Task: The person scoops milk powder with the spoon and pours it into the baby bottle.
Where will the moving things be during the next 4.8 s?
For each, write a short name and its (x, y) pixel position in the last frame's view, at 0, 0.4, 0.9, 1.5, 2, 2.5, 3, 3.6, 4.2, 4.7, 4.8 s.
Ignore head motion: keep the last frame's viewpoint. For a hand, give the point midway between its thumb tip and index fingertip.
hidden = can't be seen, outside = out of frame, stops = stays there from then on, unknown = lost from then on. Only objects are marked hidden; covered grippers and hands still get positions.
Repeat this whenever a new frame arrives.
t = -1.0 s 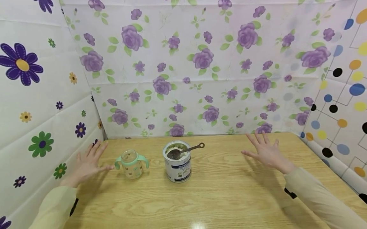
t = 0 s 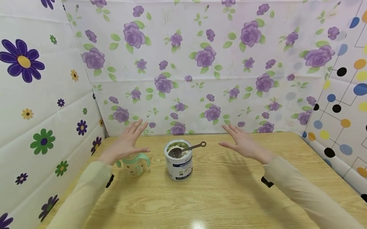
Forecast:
dark brown long-handled spoon: (186, 149) (186, 149) (186, 149) (187, 149) (186, 147) (184, 146) (183, 145) (183, 144) (186, 142) (188, 135) (187, 136)
left hand: (148, 135) (163, 139) (170, 145) (172, 148) stops
right hand: (219, 133) (209, 135) (203, 140) (201, 143) (198, 139) (192, 134) (188, 132) (187, 133) (190, 131) (191, 127) (191, 127)

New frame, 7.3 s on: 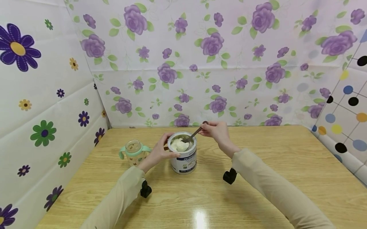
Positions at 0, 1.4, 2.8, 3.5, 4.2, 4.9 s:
dark brown long-handled spoon: (193, 135) (194, 132) (195, 129) (187, 123) (169, 123) (154, 126)
right hand: (199, 124) (200, 122) (202, 120) (195, 115) (179, 114) (164, 116)

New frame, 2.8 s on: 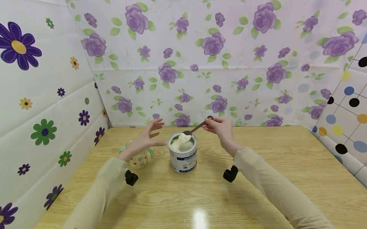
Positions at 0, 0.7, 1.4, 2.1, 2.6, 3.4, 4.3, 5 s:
dark brown long-handled spoon: (196, 128) (188, 123) (170, 123) (155, 125) (150, 126) (146, 128) (143, 130) (140, 133)
left hand: (163, 129) (135, 129) (130, 141) (133, 147) stops
right hand: (203, 120) (196, 115) (180, 113) (164, 116) (159, 117) (154, 118) (148, 120) (144, 123)

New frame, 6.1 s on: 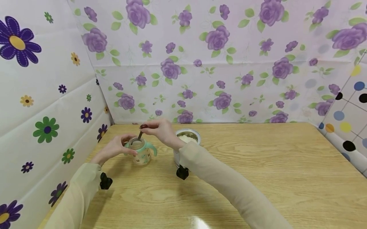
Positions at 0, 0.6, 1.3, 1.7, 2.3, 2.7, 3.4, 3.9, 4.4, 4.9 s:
dark brown long-handled spoon: (140, 136) (140, 139) (140, 137) (143, 130) (150, 122) (159, 115) (177, 112) (191, 113) (197, 120) (198, 128)
left hand: (137, 143) (138, 143) (138, 143) (138, 144) (138, 144) (138, 142) (142, 133) (159, 130) (174, 135) (178, 139)
right hand: (141, 128) (140, 131) (142, 129) (147, 121) (156, 114) (166, 106) (184, 104) (198, 104) (205, 112) (204, 120)

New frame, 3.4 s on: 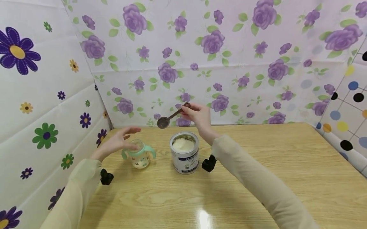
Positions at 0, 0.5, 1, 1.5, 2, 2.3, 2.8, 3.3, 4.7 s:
dark brown long-handled spoon: (174, 115) (187, 115) (194, 123) (195, 131) (194, 133) (193, 134) (189, 138) (190, 139) (194, 134)
left hand: (140, 137) (157, 133) (171, 138) (176, 142) stops
right hand: (181, 107) (195, 107) (201, 114) (201, 122) (199, 125) (198, 126) (192, 131) (195, 130) (202, 126)

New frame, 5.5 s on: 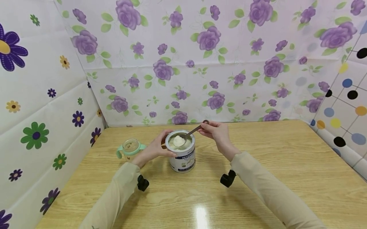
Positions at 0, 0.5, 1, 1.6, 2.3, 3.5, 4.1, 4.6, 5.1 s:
dark brown long-handled spoon: (191, 132) (191, 132) (192, 130) (191, 127) (182, 122) (157, 119) (151, 123) (145, 126) (140, 129)
left hand: (173, 141) (173, 141) (174, 141) (169, 136) (151, 127) (129, 141) (131, 145) stops
right hand: (199, 124) (199, 123) (199, 122) (199, 119) (191, 113) (166, 110) (159, 114) (153, 116) (147, 119)

